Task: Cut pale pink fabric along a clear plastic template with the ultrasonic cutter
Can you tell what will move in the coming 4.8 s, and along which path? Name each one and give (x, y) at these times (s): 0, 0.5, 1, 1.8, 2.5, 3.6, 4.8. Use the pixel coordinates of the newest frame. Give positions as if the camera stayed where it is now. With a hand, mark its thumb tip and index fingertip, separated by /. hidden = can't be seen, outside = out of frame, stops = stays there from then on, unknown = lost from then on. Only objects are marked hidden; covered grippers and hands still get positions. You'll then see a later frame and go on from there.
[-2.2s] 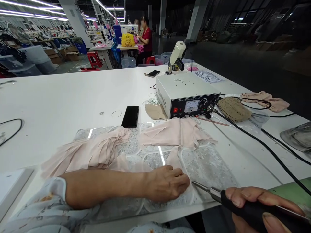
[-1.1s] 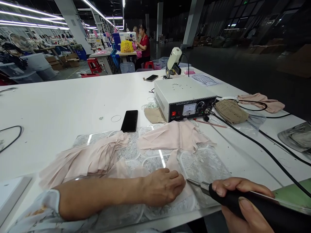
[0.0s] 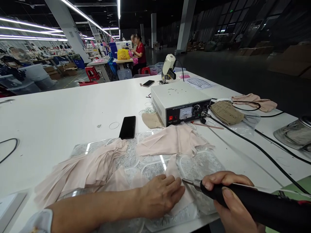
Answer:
black ultrasonic cutter with metal tip: (243, 199) (251, 208) (237, 191) (235, 190) (264, 220) (248, 215) (236, 197)
pale pink fabric piece: (181, 199) (176, 200) (176, 197) (175, 200) (172, 210) (171, 209) (169, 208)
left hand: (176, 201)/(183, 188) (172, 192)/(178, 185) (171, 190)/(174, 183) (172, 191)/(174, 185) (176, 193)/(182, 189) (177, 195)/(179, 190) (176, 194)/(178, 190)
right hand: (221, 183)/(226, 186) (234, 191)/(235, 193) (224, 181)/(227, 183) (213, 173)/(217, 175) (245, 203)/(233, 193) (243, 206)/(236, 195) (220, 183)/(224, 185)

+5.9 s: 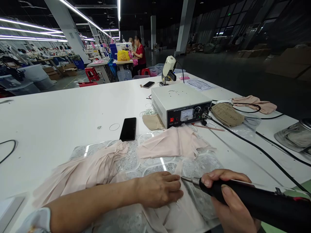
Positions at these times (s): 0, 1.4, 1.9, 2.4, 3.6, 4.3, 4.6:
black ultrasonic cutter with metal tip: (242, 196) hidden (218, 173) stops
pale pink fabric piece: (173, 210) (171, 208) (110, 231) outside (106, 224) (111, 217) outside
left hand: (179, 198)/(180, 194) (170, 195)/(170, 195) outside outside outside outside (52, 219)/(58, 223)

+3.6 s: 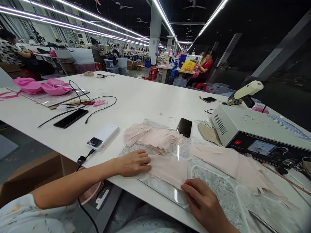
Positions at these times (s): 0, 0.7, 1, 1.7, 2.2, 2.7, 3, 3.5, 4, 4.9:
pale pink fabric piece: (168, 171) (170, 170) (164, 166) (153, 131) (152, 132) (158, 133) (162, 135) (149, 133) stops
pale pink fabric piece: (231, 164) (231, 164) (231, 164) (231, 164) (231, 164) (231, 164) (231, 164) (211, 154) (210, 150) (203, 154)
left hand: (147, 166)/(149, 169) (149, 165)/(149, 169) (148, 144)/(147, 148) (139, 128)/(137, 133) (138, 116)/(138, 120) (156, 141)/(161, 133) (157, 142)/(161, 132) (194, 158)/(197, 156) (204, 152)/(202, 152) (189, 159)/(188, 164)
right hand: (190, 189)/(182, 189) (192, 183)/(188, 184) (189, 157)/(184, 162) (169, 135)/(164, 135) (174, 121)/(171, 122) (168, 132)/(165, 127) (173, 138)/(170, 133) (223, 161)/(224, 158) (219, 163)/(213, 160) (209, 163)/(211, 158)

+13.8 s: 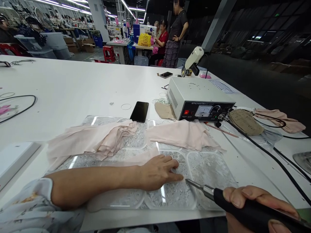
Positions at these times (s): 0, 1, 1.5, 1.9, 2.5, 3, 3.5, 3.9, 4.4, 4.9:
black ultrasonic cutter with metal tip: hidden hidden (241, 205) (235, 204) (225, 197) (227, 204) (233, 207) (239, 204) (255, 202) (262, 202)
pale pink fabric piece: (134, 162) (129, 162) (129, 163) (128, 163) (129, 162) (128, 164) (124, 188) (122, 187) (130, 180) (131, 176)
left hand: (171, 176)/(182, 178) (167, 182)/(171, 182) (166, 185)/(169, 184) (166, 185)/(170, 183) (165, 184)/(171, 183) (165, 184)/(170, 185) (164, 181)/(173, 183) (163, 176)/(171, 183) (163, 177)/(167, 183) (163, 177)/(163, 178)

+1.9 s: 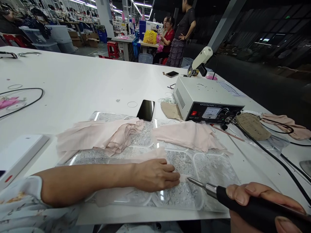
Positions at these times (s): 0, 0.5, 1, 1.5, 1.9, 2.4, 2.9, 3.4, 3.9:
black ultrasonic cutter with metal tip: (248, 206) (238, 200) (240, 207) (246, 209) (252, 207) (269, 206) (276, 207) (260, 202) (250, 201)
pale pink fabric piece: (135, 161) (135, 160) (135, 161) (131, 185) (129, 184) (137, 177) (139, 174) (137, 174) (135, 174)
left hand: (173, 184)/(177, 183) (172, 183)/(177, 183) (172, 183)/(176, 185) (171, 180)/(180, 183) (170, 176)/(177, 182) (170, 176)/(174, 183) (170, 176)/(171, 177) (170, 176)/(172, 179) (169, 177)/(173, 181)
right hand: (269, 211)/(262, 201) (249, 197)/(248, 196) (263, 211)/(253, 201) (264, 211)/(259, 204) (265, 207)/(264, 200) (276, 201)/(266, 191) (274, 196)/(265, 186) (277, 201)/(267, 191) (270, 200)/(262, 195)

